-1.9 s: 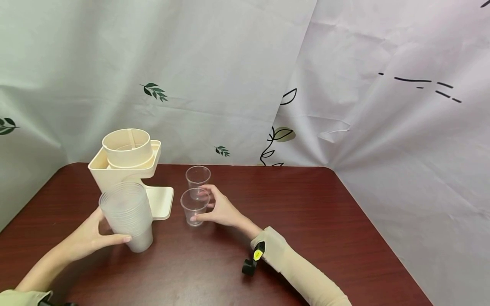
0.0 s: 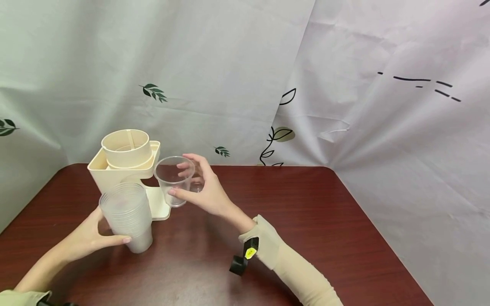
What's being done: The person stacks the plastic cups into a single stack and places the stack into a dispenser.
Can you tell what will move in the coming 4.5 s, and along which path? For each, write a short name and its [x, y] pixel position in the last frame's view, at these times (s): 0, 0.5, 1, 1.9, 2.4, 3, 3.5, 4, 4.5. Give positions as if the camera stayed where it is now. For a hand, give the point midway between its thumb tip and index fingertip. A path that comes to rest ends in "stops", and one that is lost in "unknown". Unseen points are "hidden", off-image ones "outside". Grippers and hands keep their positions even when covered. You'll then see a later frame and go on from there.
clear plastic cup: [175, 180] [164, 170] [147, 164] [122, 174] [122, 182] [122, 191] [123, 200] [125, 204] [126, 207]
right hand: [171, 174] [159, 164] [144, 157] [122, 165] [119, 173] [120, 182] [120, 190] [123, 193] [126, 197]

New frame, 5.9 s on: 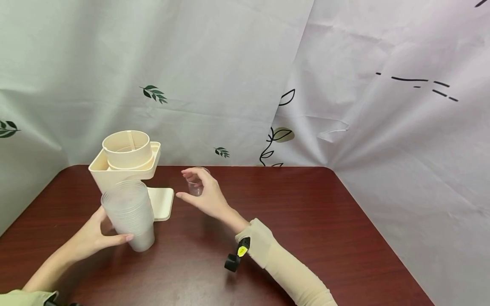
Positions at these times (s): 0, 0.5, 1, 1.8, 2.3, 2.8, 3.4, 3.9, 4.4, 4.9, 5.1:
clear plastic cup: [197, 183] [197, 183] [197, 183] [197, 183] [196, 178] [190, 170] [178, 161] [155, 157] [131, 172] [124, 192] [125, 201]
right hand: [174, 184] [193, 176] [195, 178] [194, 179] [193, 172] [188, 163] [178, 150] [156, 150] [132, 166] [124, 182] [123, 188]

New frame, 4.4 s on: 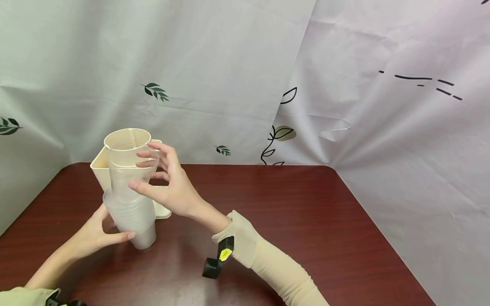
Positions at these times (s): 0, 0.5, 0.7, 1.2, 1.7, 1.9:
clear plastic cup: [132, 170] [126, 190] [126, 198] hidden hidden hidden
stack of translucent plastic cups: [133, 216] [134, 218] [134, 217] [133, 213] [132, 203] [132, 192]
left hand: [125, 216] [125, 215] [124, 215] [124, 217] [123, 214] [119, 207]
right hand: [134, 164] [125, 180] [125, 186] [130, 202] [138, 208] [138, 198]

